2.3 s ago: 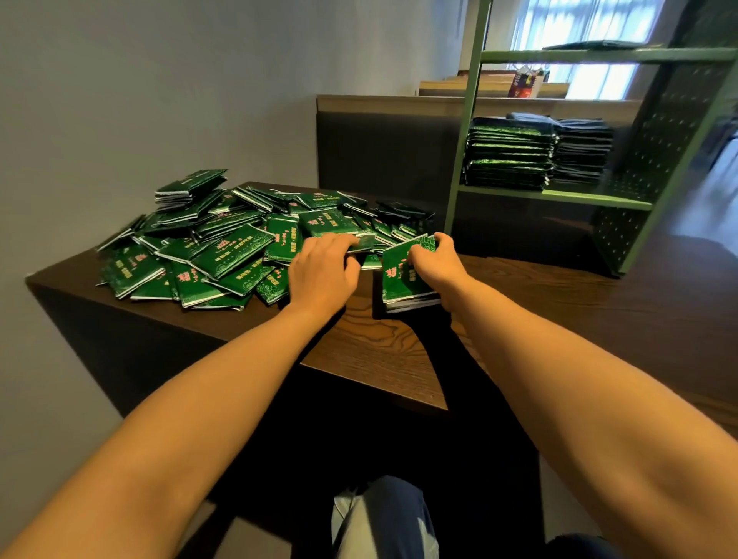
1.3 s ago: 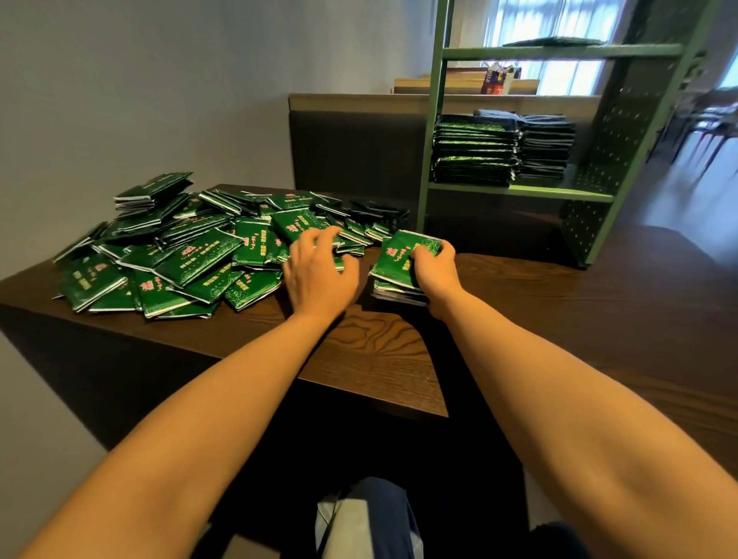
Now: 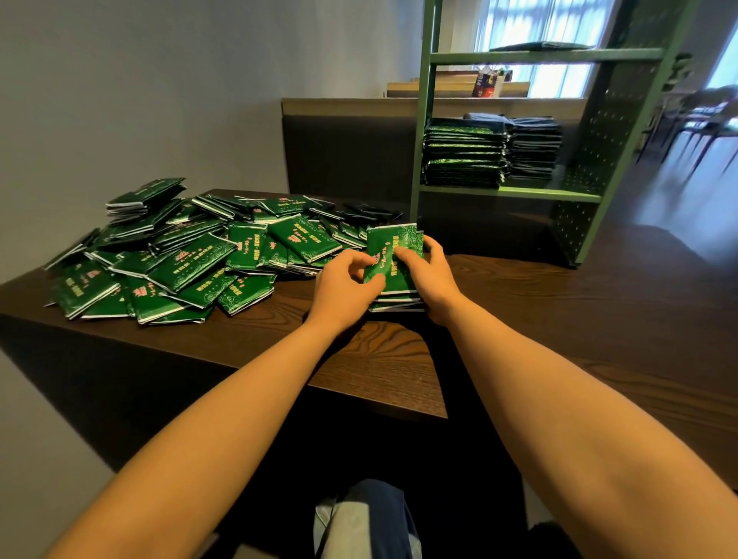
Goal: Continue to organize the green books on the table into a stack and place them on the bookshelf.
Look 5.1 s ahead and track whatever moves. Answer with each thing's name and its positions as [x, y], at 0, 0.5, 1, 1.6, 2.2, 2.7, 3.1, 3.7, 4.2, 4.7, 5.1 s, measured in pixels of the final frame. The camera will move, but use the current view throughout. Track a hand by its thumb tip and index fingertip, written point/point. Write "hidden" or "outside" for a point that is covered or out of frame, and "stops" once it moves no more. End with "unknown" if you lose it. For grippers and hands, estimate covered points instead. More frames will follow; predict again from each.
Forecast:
stack of green booklets: [394, 277] [393, 270] [391, 272] [395, 286] [363, 274] [363, 276] [388, 271] [410, 275] [403, 284] [374, 280] [349, 276]
green booklet: [304, 237] [304, 237] [326, 244] [380, 255] hidden hidden hidden hidden hidden hidden hidden
green booklet: [247, 292] [247, 292] [247, 292] [247, 292] [247, 292] [240, 300] [329, 302] [348, 279] [398, 257] [372, 264] hidden
left hand: [380, 275]/[374, 262] [324, 278]/[313, 252] [322, 263]/[321, 252] [370, 276]/[379, 261] [295, 299]/[272, 282] [295, 301]/[289, 294] [343, 318]/[331, 296] [360, 284]/[335, 254] [402, 250]/[402, 246] [341, 253]/[347, 244] [265, 298]/[244, 276]
right hand: [397, 250]/[415, 240] [400, 255]/[417, 248] [399, 255]/[418, 248] [411, 230]/[380, 259] [373, 260]/[388, 250] [371, 263]/[387, 252] [395, 255]/[415, 245] [419, 261]/[437, 252] [409, 252]/[422, 249] [363, 253]/[381, 255] [347, 259]/[369, 257]

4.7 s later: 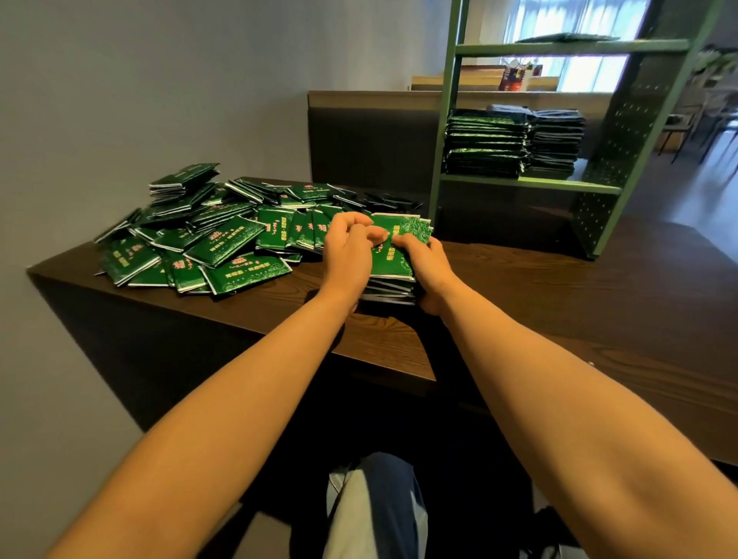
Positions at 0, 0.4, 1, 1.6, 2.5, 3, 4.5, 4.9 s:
stack of green booklets: [393, 260] [370, 258] [387, 253] [435, 255] [413, 247] [400, 244] [448, 255] [452, 267]
green booklet: [246, 272] [238, 273] [312, 283] [393, 293] hidden hidden hidden hidden
green booklet: hidden hidden hidden hidden [331, 233] [331, 233] [396, 221] [449, 233]
left hand: [364, 232]/[370, 224] [291, 275]/[272, 255] [297, 281]/[311, 271] [381, 285]/[375, 272] [384, 223]/[402, 247] [334, 245]/[325, 230] [372, 236]/[373, 237] [436, 243]/[429, 243]
right hand: [384, 235]/[401, 239] [369, 241]/[389, 241] [383, 236]/[395, 247] [440, 239]/[435, 250] [416, 230]/[402, 240] [399, 225]/[403, 236] [453, 235]/[476, 236] [468, 213]/[461, 234]

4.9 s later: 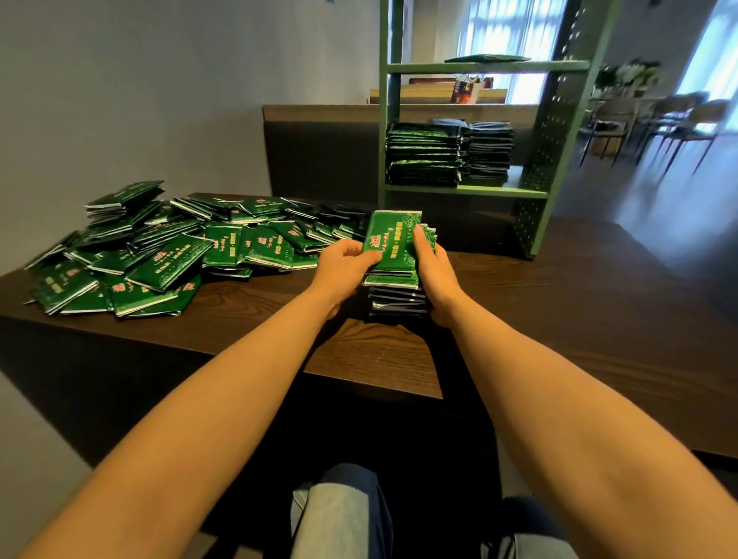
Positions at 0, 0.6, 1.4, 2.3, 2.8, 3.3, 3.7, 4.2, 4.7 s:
stack of green booklets: [397, 274] [396, 266] [423, 271] [418, 270] [415, 251] [435, 268] [428, 288] [425, 287] [444, 228]
left hand: [379, 252]/[372, 252] [387, 256]/[398, 262] [420, 276]/[406, 228] [414, 266]/[392, 236] [403, 247]/[426, 240] [424, 282]/[424, 214] [412, 308]/[411, 258] [408, 311]/[416, 248] [434, 238]/[416, 274]
right hand: [405, 222]/[405, 242] [396, 266]/[419, 250] [427, 289]/[427, 242] [422, 287]/[431, 242] [411, 269]/[422, 237] [428, 281]/[432, 237] [428, 307]/[430, 266] [427, 304]/[433, 268] [435, 240]/[441, 252]

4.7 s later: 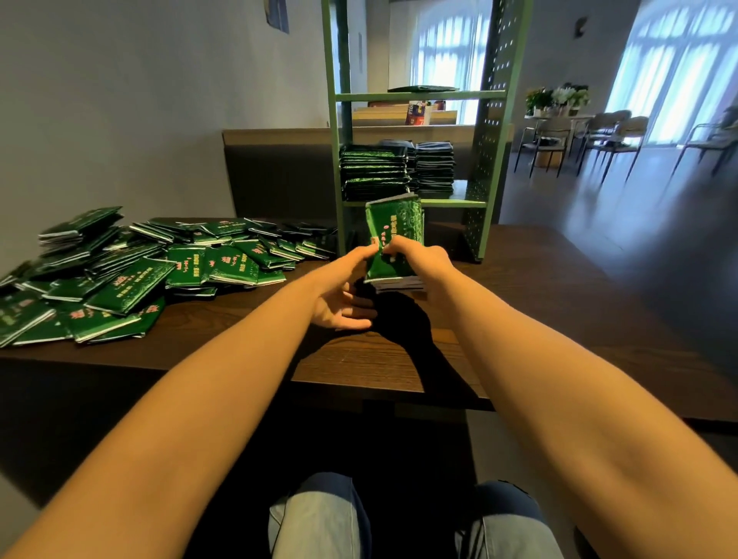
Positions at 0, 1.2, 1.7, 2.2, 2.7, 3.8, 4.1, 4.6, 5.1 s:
stack of green booklets: [395, 239] [441, 218] [454, 167] [460, 171] [464, 170] [453, 175] [455, 172] [442, 175] [442, 175]
left hand: [385, 247]/[374, 282] [421, 198]/[395, 180] [422, 202]/[434, 155] [429, 203]/[437, 155] [431, 198]/[443, 149] [426, 197]/[426, 148] [426, 197]/[423, 140] [391, 209]/[388, 192] [274, 276]/[262, 256]
right hand: [388, 250]/[396, 260] [435, 210]/[438, 230] [442, 157]/[450, 184] [437, 158]/[440, 181] [456, 161]/[472, 194] [430, 193]/[448, 149] [427, 195]/[446, 149] [408, 212]/[418, 193] [300, 280]/[308, 271]

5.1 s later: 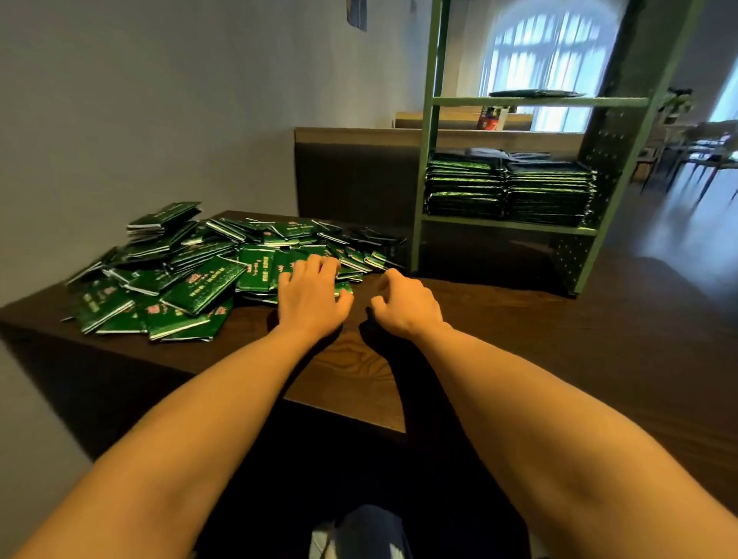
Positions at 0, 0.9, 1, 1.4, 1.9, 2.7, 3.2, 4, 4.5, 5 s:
second stack of green booklets: hidden [300, 279] [299, 282] [315, 280] [372, 287] [375, 284] [390, 272] [405, 281] [414, 278] [417, 286]
green booklet: hidden hidden hidden hidden [300, 278] [353, 278] hidden hidden hidden hidden
green booklet: hidden hidden hidden hidden [315, 258] [315, 258] [328, 251] [362, 269] [410, 268] hidden
left hand: [344, 289]/[333, 266] [284, 282]/[279, 280] [273, 285]/[274, 280] [295, 277]/[301, 271] [296, 289]/[288, 285] [346, 274]/[345, 289] [347, 256]/[343, 244] [354, 283]/[347, 283] [381, 274]/[386, 290] [372, 282]/[363, 255]
right hand: [371, 297]/[379, 286] [345, 287]/[344, 300] [334, 284]/[340, 294] [324, 278]/[330, 290] [377, 289]/[382, 277] [371, 282]/[366, 283] [395, 268]/[395, 269] [408, 276]/[412, 282] [418, 271]/[413, 264] [422, 274]/[429, 269]

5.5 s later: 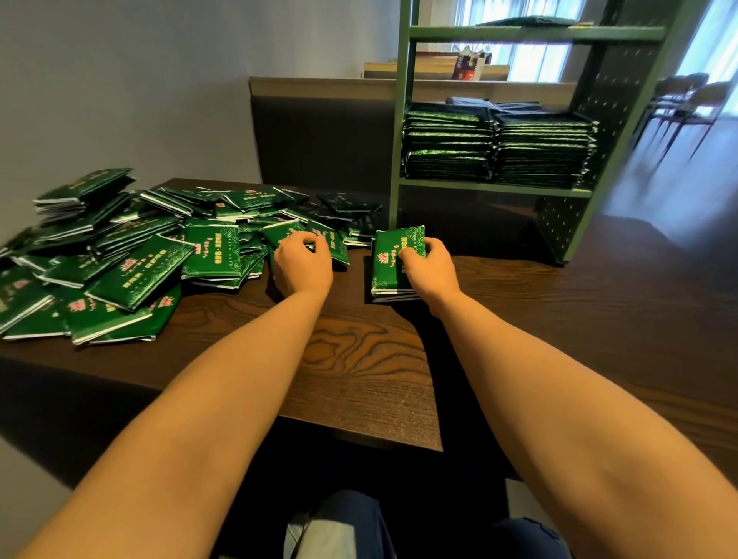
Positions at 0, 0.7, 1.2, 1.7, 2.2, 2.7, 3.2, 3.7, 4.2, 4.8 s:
second stack of green booklets: [398, 264] [385, 289] [381, 261] [378, 267] [381, 264] [386, 249] [375, 265] [370, 269] [374, 269] [376, 262]
green booklet: [325, 243] [375, 263] hidden hidden hidden hidden hidden hidden hidden hidden
green booklet: [281, 234] [281, 234] [281, 234] [302, 250] [323, 262] [353, 239] hidden hidden hidden hidden
green booklet: hidden hidden hidden hidden [284, 252] [284, 252] [308, 265] [304, 265] [326, 249] hidden
left hand: [314, 236]/[317, 242] [347, 267]/[345, 253] [319, 266]/[308, 243] [312, 275]/[301, 264] [316, 275]/[304, 267] [341, 264]/[346, 246] [309, 271]/[299, 254] [286, 261]/[299, 278] [294, 255]/[302, 243] [315, 260]/[321, 249]
right hand: [404, 248]/[413, 241] [412, 236]/[416, 248] [380, 254]/[385, 248] [376, 257]/[384, 247] [379, 258]/[387, 245] [375, 245]/[375, 245] [373, 260]/[379, 249] [365, 264]/[379, 248] [376, 251]/[405, 232] [384, 251]/[409, 237]

